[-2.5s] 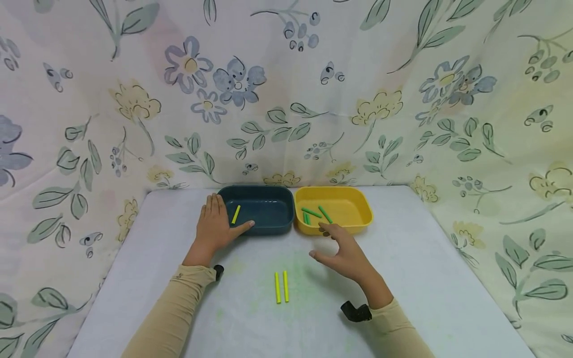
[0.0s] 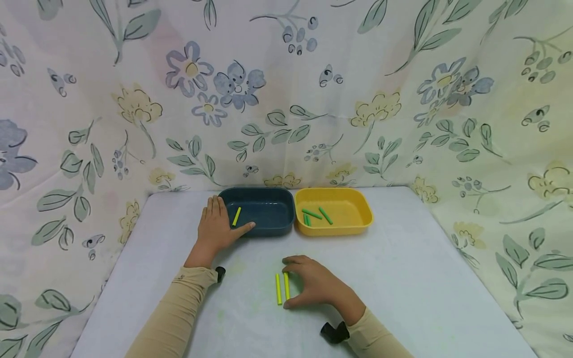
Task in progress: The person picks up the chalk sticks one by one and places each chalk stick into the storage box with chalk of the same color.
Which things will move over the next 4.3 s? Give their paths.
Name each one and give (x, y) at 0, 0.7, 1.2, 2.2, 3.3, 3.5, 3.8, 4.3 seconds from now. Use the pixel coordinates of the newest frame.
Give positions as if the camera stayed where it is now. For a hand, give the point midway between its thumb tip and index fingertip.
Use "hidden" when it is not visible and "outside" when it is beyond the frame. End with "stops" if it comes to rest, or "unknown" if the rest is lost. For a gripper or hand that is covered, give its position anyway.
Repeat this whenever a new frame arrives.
yellow chalk stick: (286, 286) (285, 279) (284, 274) (281, 252) (282, 230) (281, 227) (281, 224) (281, 219)
right hand: (281, 291) (280, 283) (279, 278) (277, 254) (278, 232) (277, 229) (278, 226) (278, 220)

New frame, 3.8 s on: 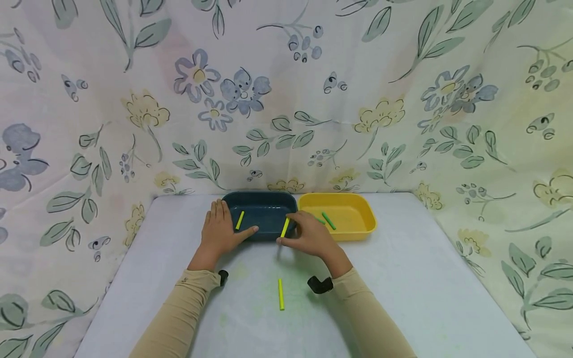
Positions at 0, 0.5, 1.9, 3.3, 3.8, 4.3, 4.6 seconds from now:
yellow chalk stick: (285, 228) (285, 223) (269, 229) stops
right hand: (281, 230) (281, 224) (280, 225) (280, 235) (276, 247) (279, 260) (280, 268)

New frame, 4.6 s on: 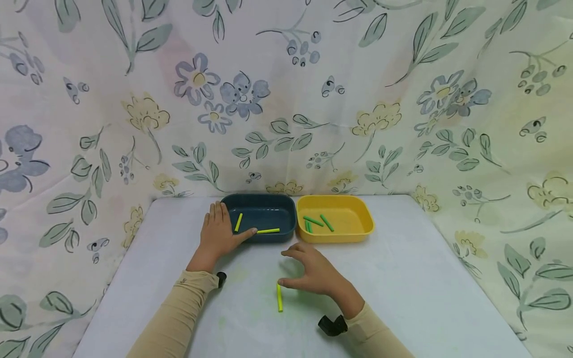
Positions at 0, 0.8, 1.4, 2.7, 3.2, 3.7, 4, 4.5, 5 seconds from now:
yellow chalk stick: (279, 296) (279, 296) (279, 296) (280, 295) (279, 292) (282, 279) (284, 270) (283, 261) (282, 251)
right hand: (279, 269) (279, 287) (280, 294) (276, 300) (276, 296) (281, 283) (283, 274) (282, 264) (282, 254)

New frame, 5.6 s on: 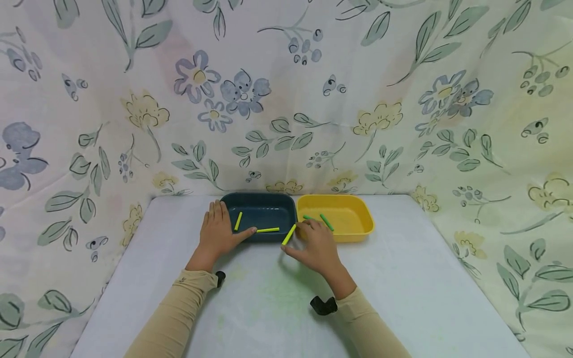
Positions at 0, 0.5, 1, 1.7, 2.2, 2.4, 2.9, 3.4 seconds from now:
yellow chalk stick: (289, 235) (288, 231) (287, 229) (287, 225) (287, 224) (287, 224) (279, 229) (279, 229)
right hand: (288, 238) (288, 233) (287, 231) stops

